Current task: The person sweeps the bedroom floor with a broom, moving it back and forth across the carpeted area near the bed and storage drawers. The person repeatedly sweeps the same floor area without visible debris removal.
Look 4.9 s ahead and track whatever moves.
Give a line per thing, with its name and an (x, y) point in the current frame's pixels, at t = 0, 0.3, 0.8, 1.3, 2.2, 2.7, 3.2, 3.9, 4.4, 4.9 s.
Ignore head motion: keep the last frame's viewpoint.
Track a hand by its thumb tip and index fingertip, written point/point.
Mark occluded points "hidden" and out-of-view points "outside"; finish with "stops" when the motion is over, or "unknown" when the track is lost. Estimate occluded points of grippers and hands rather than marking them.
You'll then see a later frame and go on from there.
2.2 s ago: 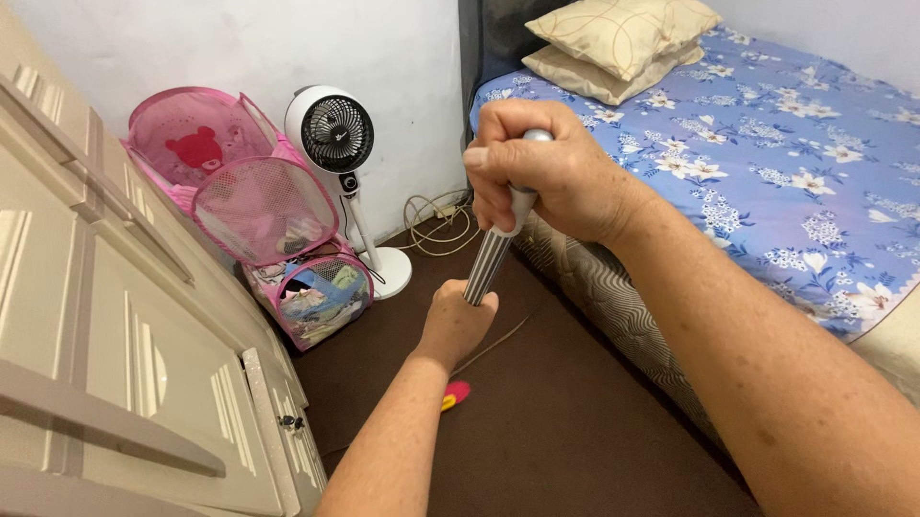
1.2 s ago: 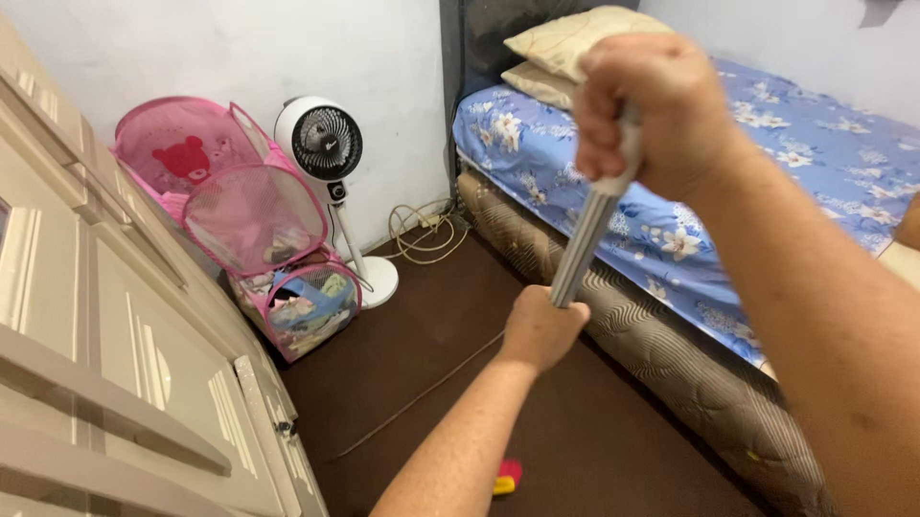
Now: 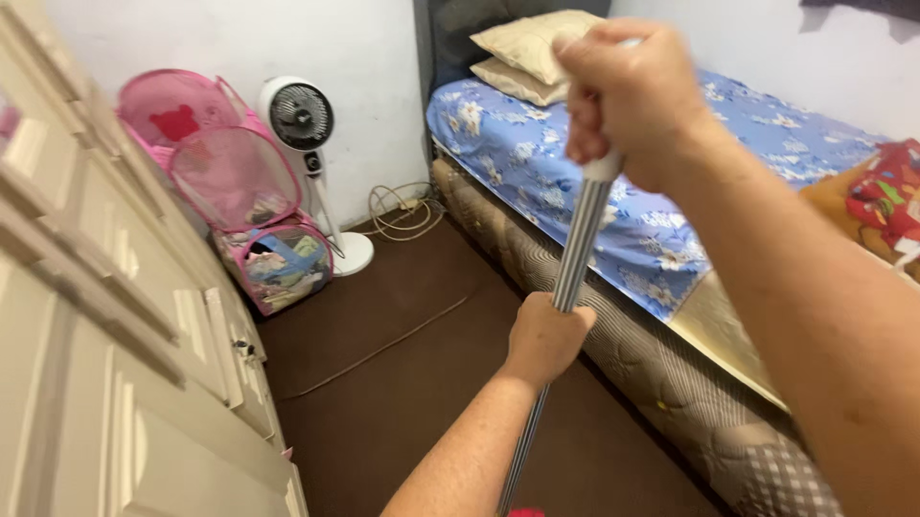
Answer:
broom with striped gray handle and yellow-pink head: (566, 294) (481, 263) (309, 392) (219, 387) (401, 454) (568, 507) outside outside hidden hidden
left hand: (583, 311)/(570, 328) (497, 278)/(488, 292) (370, 383)/(347, 402) (321, 360)/(306, 388) (475, 423)/(450, 441) (607, 481)/(573, 487) outside outside outside unknown
right hand: (566, 45)/(586, 83) outside/(553, 64) (166, 266)/(224, 308) outside/(9, 179) (299, 52)/(327, 186) (543, 358)/(585, 434) unknown

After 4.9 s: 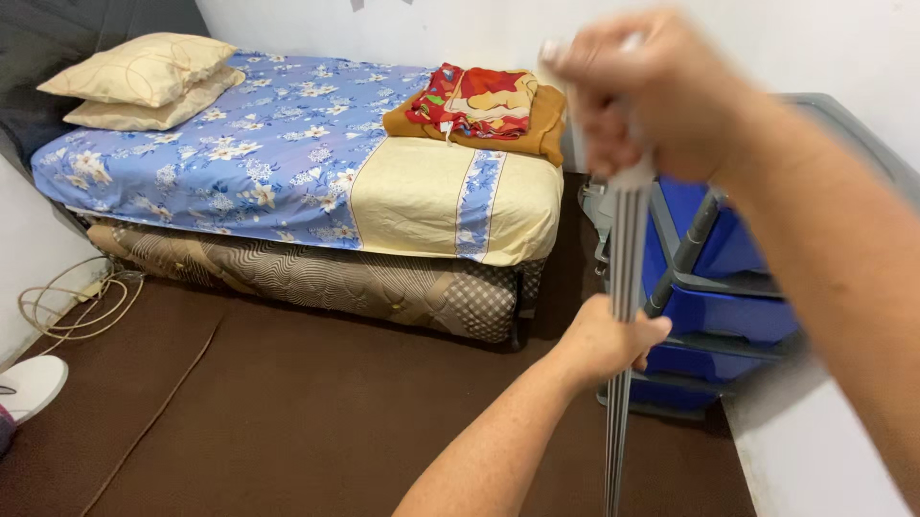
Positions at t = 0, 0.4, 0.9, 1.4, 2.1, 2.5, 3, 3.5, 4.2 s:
broom with striped gray handle and yellow-pink head: (624, 304) (560, 350) (603, 454) outside outside outside hidden outside outside
left hand: (664, 325)/(642, 351) (609, 347)/(586, 353) (672, 430)/(632, 441) (648, 491)/(626, 493) outside outside outside outside (426, 487)/(416, 477)
right hand: (555, 58)/(601, 108) (512, 258)/(549, 297) (701, 153)/(719, 242) (615, 462)/outside unknown

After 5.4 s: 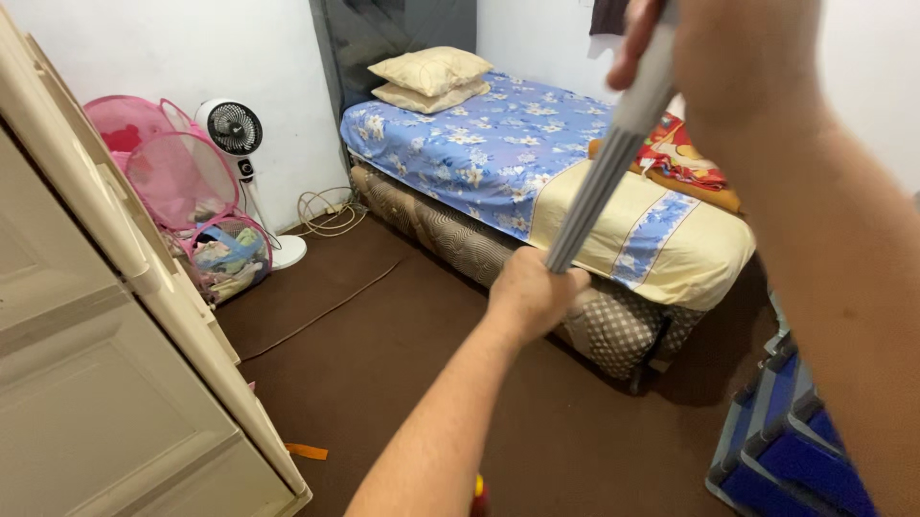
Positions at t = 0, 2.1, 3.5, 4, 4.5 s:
broom with striped gray handle and yellow-pink head: (562, 256) (538, 376) (854, 267) (828, 191) (808, 208)
left hand: (571, 283)/(561, 302) (569, 377)/(560, 371) (847, 313)/(815, 318) (837, 234)/(821, 239) (820, 252)/(802, 257)
right hand: outside/(642, 21) (678, 69)/(652, 175) outside (858, 94)/(857, 127) (835, 92)/(834, 117)

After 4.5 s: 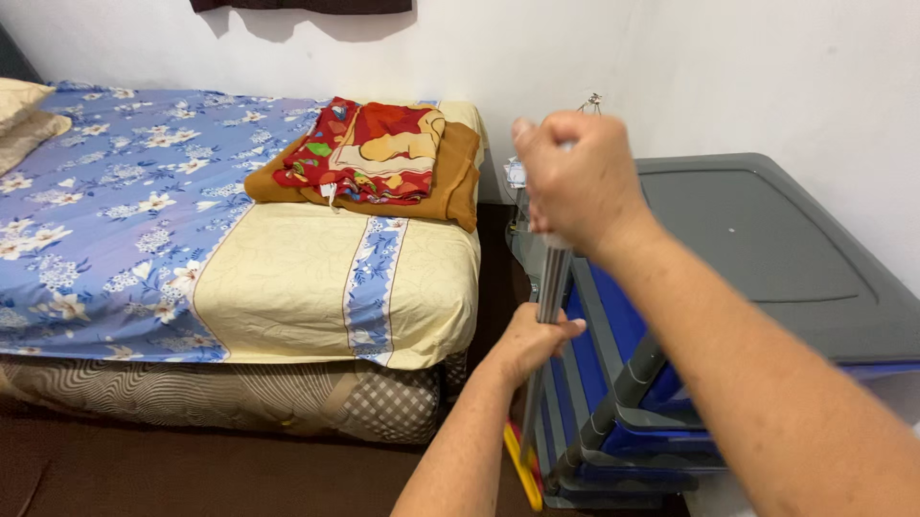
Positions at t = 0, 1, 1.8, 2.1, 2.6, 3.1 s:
broom with striped gray handle and yellow-pink head: (549, 309) (589, 335) outside outside outside outside
left hand: (579, 329)/(562, 341) (605, 351)/(583, 358) outside outside outside outside
right hand: (517, 127)/(533, 179) (609, 132)/(633, 187) unknown

